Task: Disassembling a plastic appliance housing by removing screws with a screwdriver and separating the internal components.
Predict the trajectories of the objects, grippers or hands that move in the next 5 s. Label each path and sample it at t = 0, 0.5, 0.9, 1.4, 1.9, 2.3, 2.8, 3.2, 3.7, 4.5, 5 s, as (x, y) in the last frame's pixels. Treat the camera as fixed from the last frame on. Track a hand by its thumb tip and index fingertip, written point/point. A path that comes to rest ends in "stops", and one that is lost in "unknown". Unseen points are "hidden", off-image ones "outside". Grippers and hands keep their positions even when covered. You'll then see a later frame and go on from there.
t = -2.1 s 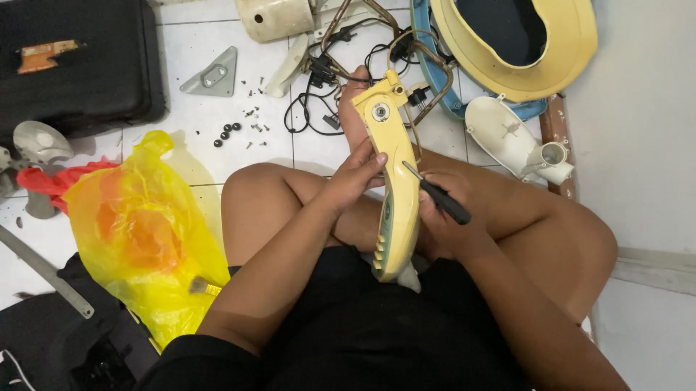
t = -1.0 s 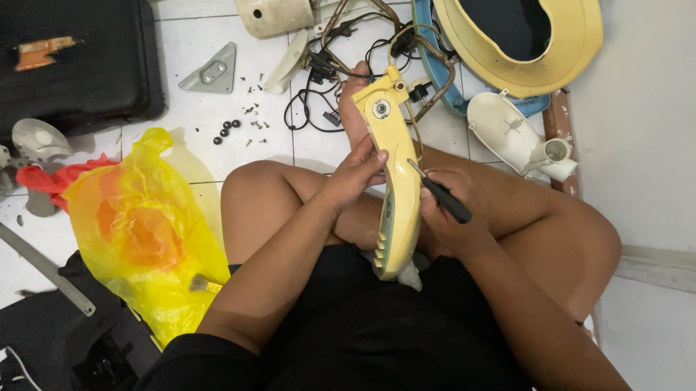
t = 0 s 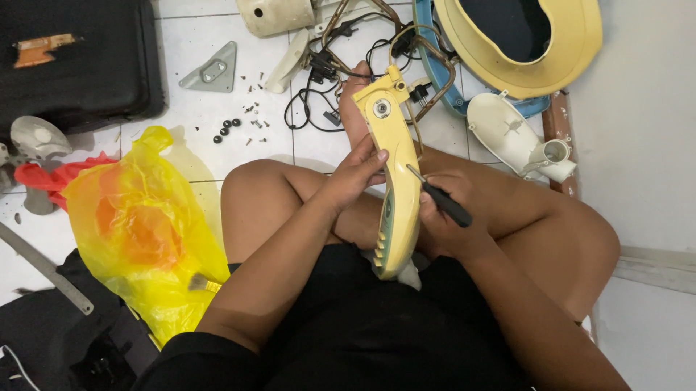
yellow plastic fan control housing: (400, 172) (402, 172) (401, 173) (402, 172) (402, 171) (403, 171) (401, 168) (400, 168) (393, 169) (385, 176) (409, 212)
black-handled screwdriver: (440, 197) (442, 186) (443, 190) (450, 196) (449, 195) (449, 194) (491, 173) (481, 167) (468, 175) (463, 177) (491, 185)
left hand: (385, 152)/(387, 132) (386, 154)/(390, 134) (385, 154)/(390, 134) (385, 153)/(390, 134) (385, 152)/(390, 133) (385, 153)/(391, 133) (384, 151)/(389, 134) (386, 153)/(390, 136) (365, 128)/(359, 114) (346, 125)/(348, 111) (406, 223)/(379, 154)
right hand: (420, 197)/(426, 183) (423, 183)/(432, 170) (421, 187)/(429, 174) (432, 190)/(438, 181) (429, 190)/(434, 179) (432, 189)/(436, 179) (478, 167)/(488, 158) (464, 163)/(472, 162) (454, 171)/(458, 166) (452, 173)/(454, 169) (473, 180)/(479, 172)

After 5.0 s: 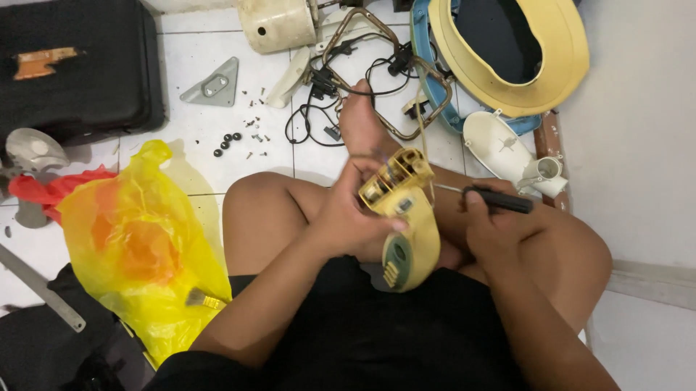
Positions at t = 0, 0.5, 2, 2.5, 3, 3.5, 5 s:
yellow plastic fan control housing: (410, 220) (421, 254) (420, 234) (422, 230) stops
black-handled screwdriver: (485, 197) (553, 258) (502, 258) (505, 239) (514, 254) (498, 209) (492, 214)
left hand: (407, 230)/(380, 165) (436, 300)/(437, 191) (413, 237)/(412, 189) (416, 224)/(408, 192) (421, 228)/(421, 189) (413, 220)/(412, 185) (418, 220)/(416, 179)
right hand: (468, 191)/(473, 184) (578, 283)/(551, 242) (486, 269)/(502, 244) (502, 247)/(503, 234) (483, 281)/(497, 238) (530, 239)/(520, 226) (485, 256)/(497, 226)

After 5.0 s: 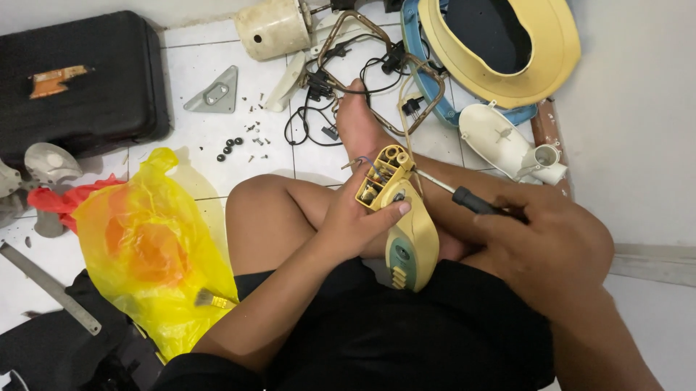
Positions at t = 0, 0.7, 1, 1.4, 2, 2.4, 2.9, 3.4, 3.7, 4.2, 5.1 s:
yellow plastic fan control housing: (409, 216) (415, 218) (415, 224) (444, 245) (455, 248) (470, 267) (449, 265) (414, 235) (410, 228) (419, 231) (396, 220)
black-handled screwdriver: (472, 200) (487, 187) (494, 203) (531, 235) (506, 234) (516, 242) (498, 242) (475, 234) (491, 226) (459, 185) (431, 215)
left hand: (403, 209)/(400, 172) (419, 213)/(408, 178) (425, 222)/(414, 185) (456, 283)/(447, 192) (460, 285)/(458, 194) (468, 306)/(469, 216) (461, 328)/(469, 208) (424, 273)/(427, 190) (418, 252)/(415, 177) (448, 268)/(432, 173) (366, 212)/(382, 149)
right hand: (470, 240)/(477, 209) (514, 204)/(503, 192) (497, 223)/(504, 202) (535, 254)/(528, 220) (533, 269)/(520, 237) (528, 247)/(517, 228) (507, 247)/(496, 226) (482, 250)/(479, 219) (479, 247)/(480, 200) (439, 192)/(448, 189) (447, 224)/(470, 199)

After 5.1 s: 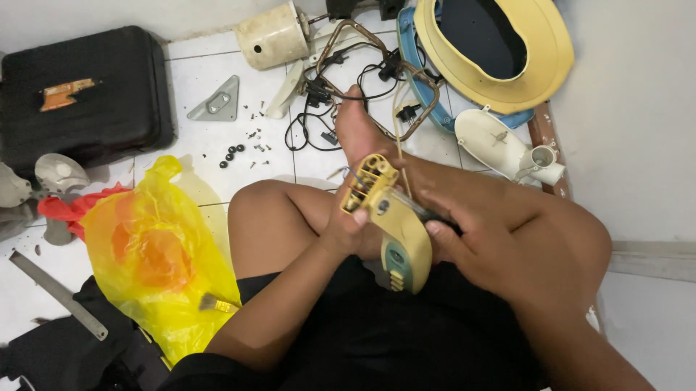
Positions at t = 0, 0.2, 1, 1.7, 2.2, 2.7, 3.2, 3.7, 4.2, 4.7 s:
yellow plastic fan control housing: (398, 223) (395, 220) (421, 203) (411, 182) (311, 187) (314, 184) (321, 182) (328, 185) (325, 166) (335, 151)
black-handled screwdriver: (433, 218) (429, 221) (457, 192) (462, 196) (417, 248) (381, 205) (388, 206) (388, 206) (388, 206) hidden
white plastic cover with tube socket: (503, 147) (503, 147) (503, 147) (503, 147) (503, 147) (503, 147) (503, 147) (495, 153) (520, 153) (376, 199)
left hand: (369, 214)/(384, 154) (344, 200)/(366, 152) (416, 204)/(410, 180) (397, 186)/(389, 165) (270, 163)/(325, 151) (282, 172)/(337, 163) (293, 165)/(336, 163) (297, 163)/(334, 161) (302, 160)/(330, 146) (306, 160)/(339, 148)
right hand: (448, 226)/(470, 203) (429, 229)/(426, 208) (459, 199)/(458, 189) (456, 205)/(453, 198) (411, 257)/(415, 243) (346, 91)/(327, 130) (353, 90)/(320, 123) (390, 120)/(350, 150) (540, 227)/(535, 188) (400, 254)/(423, 217)

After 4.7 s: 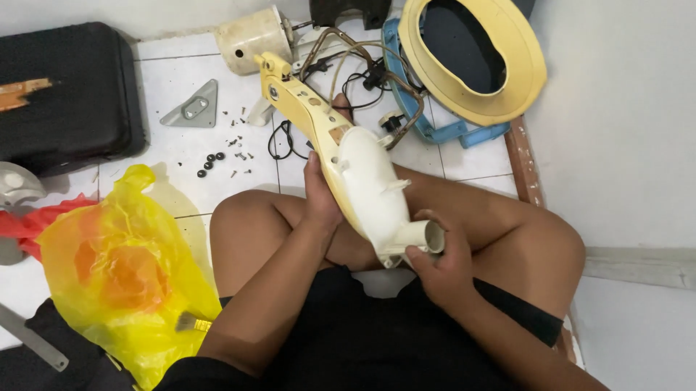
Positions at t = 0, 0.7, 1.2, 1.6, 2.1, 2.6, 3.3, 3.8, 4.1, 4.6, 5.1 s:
yellow plastic fan control housing: (332, 147) (332, 133) (336, 133) (337, 139) (338, 136) (354, 123) (337, 117) (343, 118) (321, 117) (307, 104) (301, 105)
white plastic cover with tube socket: (377, 195) (354, 195) (363, 200) (374, 202) (374, 201) (371, 189) (355, 181) (358, 184) (342, 177) (327, 161) (325, 168)
left hand: (303, 156)/(335, 143) (306, 163)/(338, 157) (315, 168)/(344, 160) (340, 190)/(365, 166) (340, 183)/(368, 168) (353, 165)/(357, 155) (333, 152)/(341, 154) (335, 155)/(346, 153) (312, 147)/(329, 147) (283, 137)/(303, 132) (282, 139)/(304, 132)
right hand: (405, 250)/(425, 213) (373, 276)/(384, 225) (387, 285)/(395, 224) (405, 275)/(395, 225) (398, 277)/(396, 223) (384, 271)/(407, 217) (391, 252)/(392, 227) (388, 247)/(383, 243) (398, 235)/(391, 228) (373, 207)/(374, 213) (370, 205)/(368, 195)

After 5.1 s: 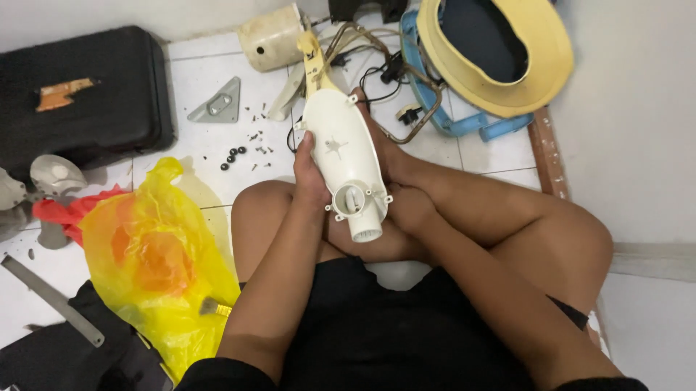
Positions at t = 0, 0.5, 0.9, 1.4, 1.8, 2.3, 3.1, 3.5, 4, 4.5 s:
yellow plastic fan control housing: (322, 95) (323, 75) (368, 22) (416, 50) (393, 82) (397, 89) (402, 87) (402, 85) (409, 87) (409, 87)
black-handled screwdriver: hidden (467, 281) (538, 382) (547, 341) (473, 162) (439, 130) (439, 129) (441, 130) (443, 133) (446, 139)
white plastic cover with tube socket: (344, 157) (350, 155) (392, 135) (422, 137) (397, 141) (399, 141) (401, 135) (402, 135) (409, 137) (409, 137)
left hand: (302, 129)/(325, 121) (304, 124)/(322, 110) (352, 85)/(367, 76) (416, 105)/(406, 87) (401, 119)/(383, 108) (400, 121)/(387, 112) (405, 127)/(383, 116) (401, 126)/(378, 111) (270, 85)/(263, 74) (232, 145)/(230, 142)
right hand: (388, 195)/(387, 186) (466, 289)/(461, 272) outside/(512, 354) (527, 360)/(521, 314) (463, 187)/(461, 156) (431, 135)/(430, 127) (432, 136)/(432, 128) (431, 137)/(433, 128) (434, 141)/(437, 130) (439, 145)/(440, 138)

